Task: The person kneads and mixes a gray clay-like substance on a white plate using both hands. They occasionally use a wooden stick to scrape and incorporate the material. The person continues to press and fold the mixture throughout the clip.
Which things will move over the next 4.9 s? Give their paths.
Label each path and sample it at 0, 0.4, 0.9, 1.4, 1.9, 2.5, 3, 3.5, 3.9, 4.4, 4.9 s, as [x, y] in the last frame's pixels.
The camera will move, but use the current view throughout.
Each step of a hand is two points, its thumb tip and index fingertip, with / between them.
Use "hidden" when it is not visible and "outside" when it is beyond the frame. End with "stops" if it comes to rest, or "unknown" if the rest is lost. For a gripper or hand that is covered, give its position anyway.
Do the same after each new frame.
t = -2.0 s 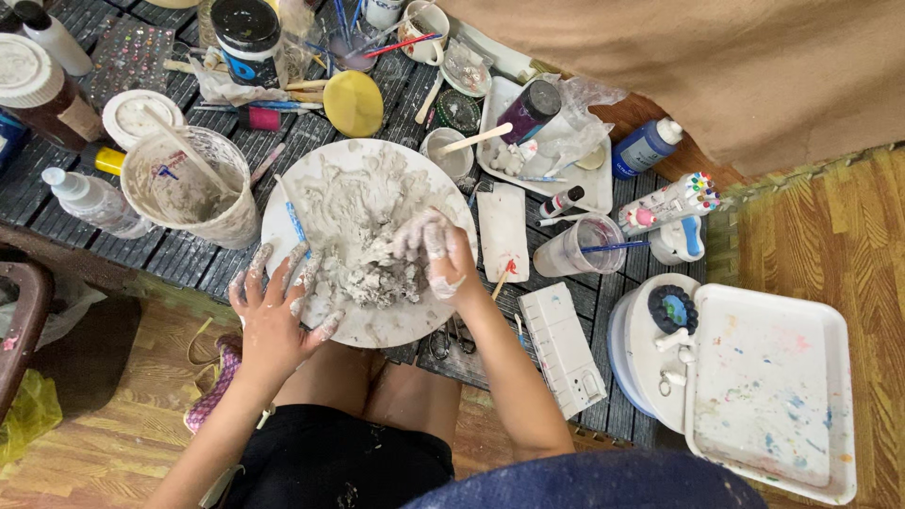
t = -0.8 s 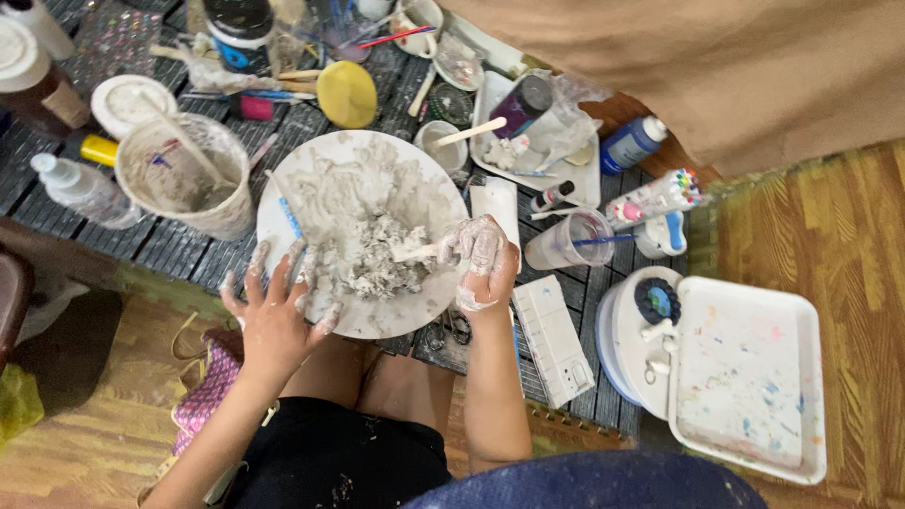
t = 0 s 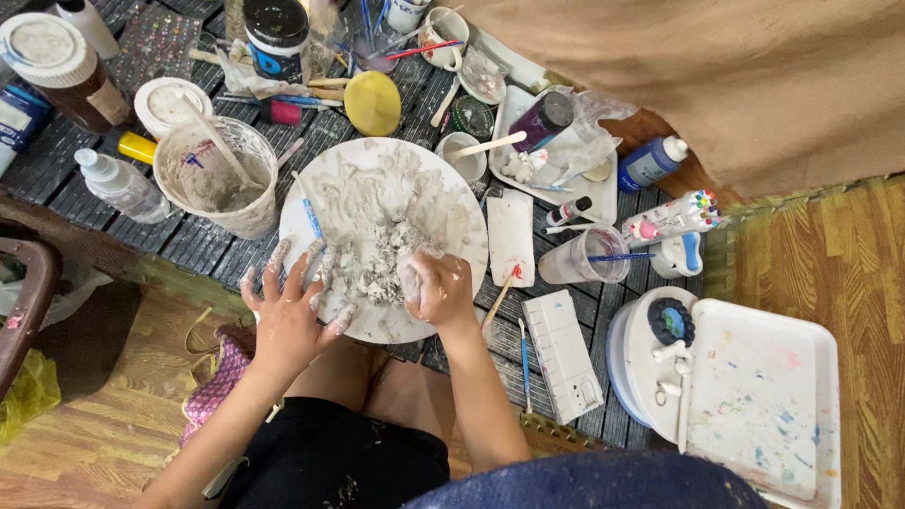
gray clay mixture: [385, 260] [388, 264] [383, 255] [389, 259] [397, 260] [402, 260] [400, 256] [399, 255] [405, 262] [403, 260] [397, 262]
clay-coated wooden stick: [410, 276] [431, 256] [410, 246] hidden hidden [434, 305] [432, 286] [432, 282] [477, 269] [438, 241] [433, 279]
left hand: [344, 322]/[323, 285] [347, 318]/[325, 284] [350, 307]/[328, 274] [351, 313]/[331, 277] [353, 313]/[331, 275] [350, 312]/[328, 278] [351, 317]/[328, 278] [351, 313]/[331, 270] [357, 308]/[336, 271] [347, 300]/[335, 259] [347, 302]/[336, 256]
right hand: [411, 271]/[412, 257] [495, 257]/[477, 258] [438, 240]/[439, 227] [442, 248]/[432, 255] [444, 242]/[434, 245] [502, 318]/[488, 300] [470, 294]/[469, 292] [467, 287]/[459, 277] [525, 290]/[500, 282] [470, 223]/[452, 235] [428, 301]/[423, 300]

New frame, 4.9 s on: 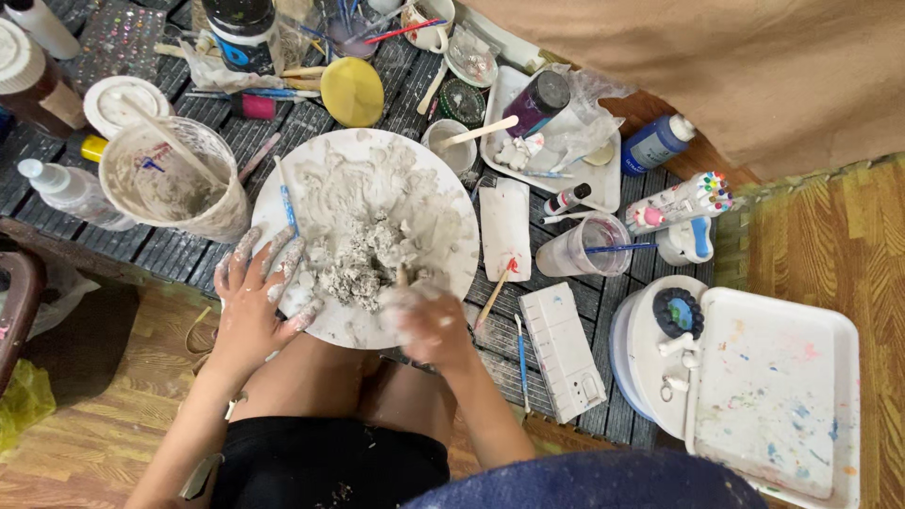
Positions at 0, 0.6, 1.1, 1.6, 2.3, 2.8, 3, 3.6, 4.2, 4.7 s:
clay-coated wooden stick: [402, 280] [381, 248] [363, 219] [345, 233] [357, 225] [358, 223] [354, 215] [359, 223] [363, 231] [363, 231]
left hand: [316, 308]/[300, 260] [321, 308]/[305, 259] [320, 302]/[300, 263] [339, 249]/[331, 266] [346, 196]/[338, 202] [355, 192]/[351, 184] [345, 187]/[347, 173] [381, 199]/[384, 182] [345, 156]/[355, 161] [385, 206]/[401, 185]
right hand: [397, 304]/[391, 303] [433, 221]/[417, 225] [352, 227]/[348, 202] [446, 208]/[436, 245] [421, 190]/[404, 208] [420, 173]/[431, 201] [436, 169]/[415, 185] [450, 164]/[377, 136] [484, 180]/[424, 157] [472, 165]/[413, 143]

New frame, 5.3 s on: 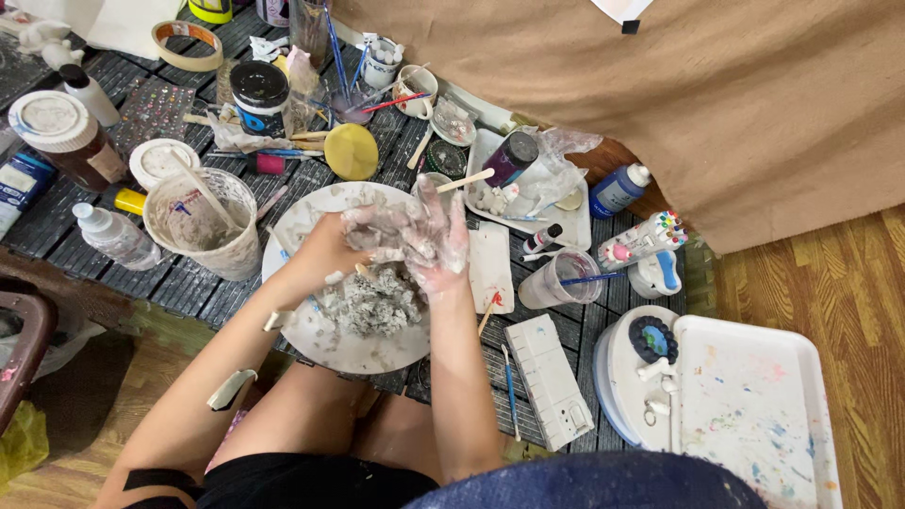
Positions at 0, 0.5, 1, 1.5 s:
left hand: [387, 254]/[397, 225] [381, 258]/[377, 249] [378, 258]/[375, 251] [375, 250]/[374, 237]
right hand: [456, 192]/[418, 175] [444, 182]/[405, 176] [444, 190]/[414, 182] [466, 193]/[444, 198]

